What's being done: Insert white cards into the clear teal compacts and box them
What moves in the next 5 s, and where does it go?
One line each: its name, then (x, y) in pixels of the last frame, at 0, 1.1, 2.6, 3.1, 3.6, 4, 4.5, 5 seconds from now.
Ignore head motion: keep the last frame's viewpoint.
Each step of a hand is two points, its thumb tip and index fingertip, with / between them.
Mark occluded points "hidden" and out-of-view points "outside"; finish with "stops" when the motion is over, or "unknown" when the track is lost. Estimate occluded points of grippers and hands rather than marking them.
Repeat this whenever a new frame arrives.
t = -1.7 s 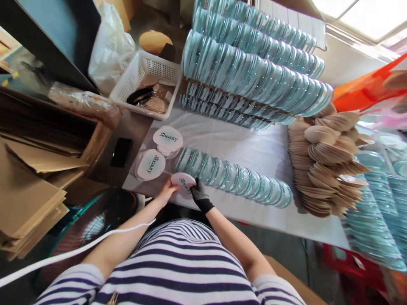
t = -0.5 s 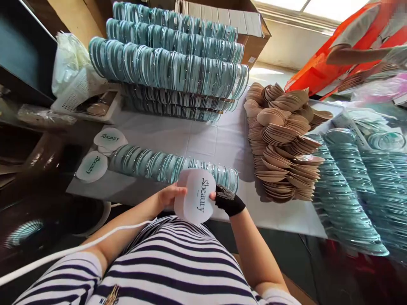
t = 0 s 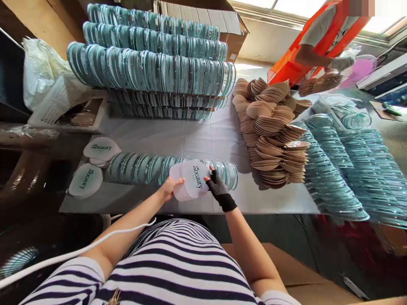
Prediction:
stack of white printed cards: (187, 180) (233, 157) (217, 152) (220, 156) (219, 156) (218, 158) (208, 151) (206, 153)
white printed card: (196, 178) (231, 180) hidden hidden hidden hidden hidden hidden
white printed card: hidden hidden (234, 187) (223, 180) hidden hidden hidden hidden
white printed card: hidden hidden hidden hidden hidden (226, 156) (227, 179) (210, 178)
left hand: (186, 178)/(186, 172) (230, 157)/(230, 156) (212, 153)/(212, 151) (214, 156)/(213, 153) (215, 156)/(214, 153) (217, 158)/(215, 153) (203, 153)/(202, 150) (202, 153)/(200, 151)
right hand: (205, 177)/(206, 168) (234, 187)/(235, 187) (240, 195)/(239, 193) (225, 185)/(225, 185) (217, 180)/(214, 179) (239, 170)/(238, 167) (228, 191)/(229, 188) (210, 183)/(211, 184)

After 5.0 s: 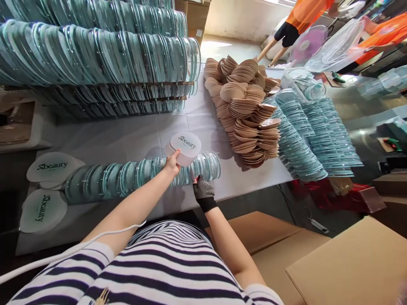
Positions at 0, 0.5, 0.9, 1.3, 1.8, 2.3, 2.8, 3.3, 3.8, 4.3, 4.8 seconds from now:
stack of white printed cards: (184, 147) (185, 148) (185, 153) (175, 149) (171, 148) (172, 148) (170, 154) (158, 152) (159, 152) (158, 153) (149, 162)
white printed card: hidden hidden (191, 148) (202, 156) (181, 173) hidden hidden hidden hidden hidden hidden
white printed card: hidden hidden hidden hidden hidden hidden (176, 149) (183, 182) (170, 179) hidden hidden
left hand: (180, 149)/(178, 147) (180, 150)/(178, 148) (183, 153)/(180, 149) (171, 152)/(169, 149) (166, 151)/(163, 149) (166, 151)/(164, 149) (167, 155)/(165, 151) (152, 154)/(150, 150) (152, 154)/(150, 152) (151, 155)/(150, 154) (150, 160)/(147, 154)
right hand: (195, 178)/(195, 178) (192, 175)/(189, 178) (208, 155)/(208, 148) (199, 169)/(199, 166) (181, 181)/(184, 180) (180, 179)/(178, 178) (188, 155)/(192, 146) (185, 192)/(189, 186) (169, 186)/(172, 184) (165, 182)/(164, 187) (166, 159)/(168, 149)

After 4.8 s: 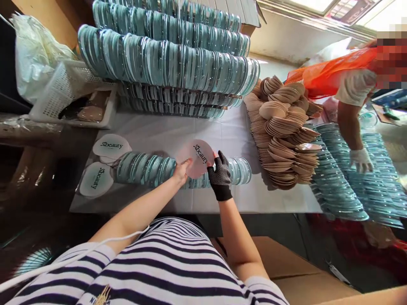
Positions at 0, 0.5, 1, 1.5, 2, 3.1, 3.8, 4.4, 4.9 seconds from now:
stack of white printed cards: (190, 160) (184, 150) (185, 151) (187, 153) (174, 156) (168, 150) (170, 151) stops
white printed card: (201, 155) (196, 196) (188, 178) hidden hidden hidden hidden hidden hidden
white printed card: hidden hidden hidden hidden hidden (197, 150) (180, 189) (179, 177) hidden
left hand: (192, 158)/(189, 153) (180, 151)/(179, 148) (181, 152)/(179, 149) (183, 153)/(181, 150) (179, 157)/(178, 151) (166, 153)/(163, 149) (168, 152)/(164, 151) stops
right hand: (208, 161)/(210, 153) (201, 205)/(202, 200) (189, 185)/(189, 185) (184, 182)/(183, 180) (189, 162)/(193, 153) (202, 160)/(205, 156) (183, 197)/(182, 189) (180, 182)/(181, 183) (177, 182)/(176, 184)

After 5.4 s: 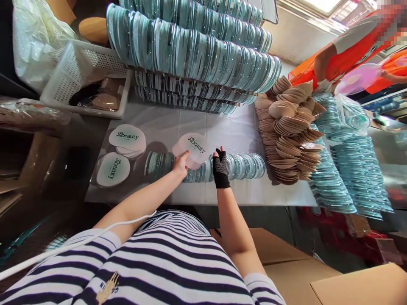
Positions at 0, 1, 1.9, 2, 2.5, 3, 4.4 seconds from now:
stack of white printed cards: (191, 150) (170, 143) (172, 145) (172, 146) (172, 152) (161, 143) (163, 150)
white printed card: (196, 147) (185, 180) hidden hidden hidden hidden hidden
white printed card: hidden hidden hidden hidden (181, 148) (179, 183) hidden
left hand: (189, 151)/(186, 148) (169, 144)/(165, 142) (170, 146)/(166, 144) (170, 146)/(167, 144) (172, 151)/(169, 148) (159, 143)/(156, 139) (162, 150)/(160, 145)
right hand: (212, 154)/(214, 148) (188, 188)/(188, 185) (179, 177)/(178, 174) (178, 177)/(176, 173) (190, 156)/(195, 145) (183, 190)/(183, 182) (182, 155)/(187, 144)

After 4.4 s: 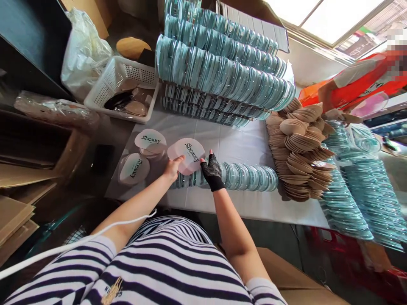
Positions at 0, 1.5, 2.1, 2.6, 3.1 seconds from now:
stack of white printed cards: (184, 156) (168, 151) (167, 157) (135, 169) hidden
left hand: (185, 156)/(182, 151) (169, 153)/(167, 148) (163, 157)/(160, 154) (134, 171)/(112, 159) (207, 198)/(213, 190)
right hand: (202, 162)/(207, 152) (173, 188)/(175, 191) (170, 187)/(173, 190) (176, 200)/(177, 199) (208, 228)/(209, 224)

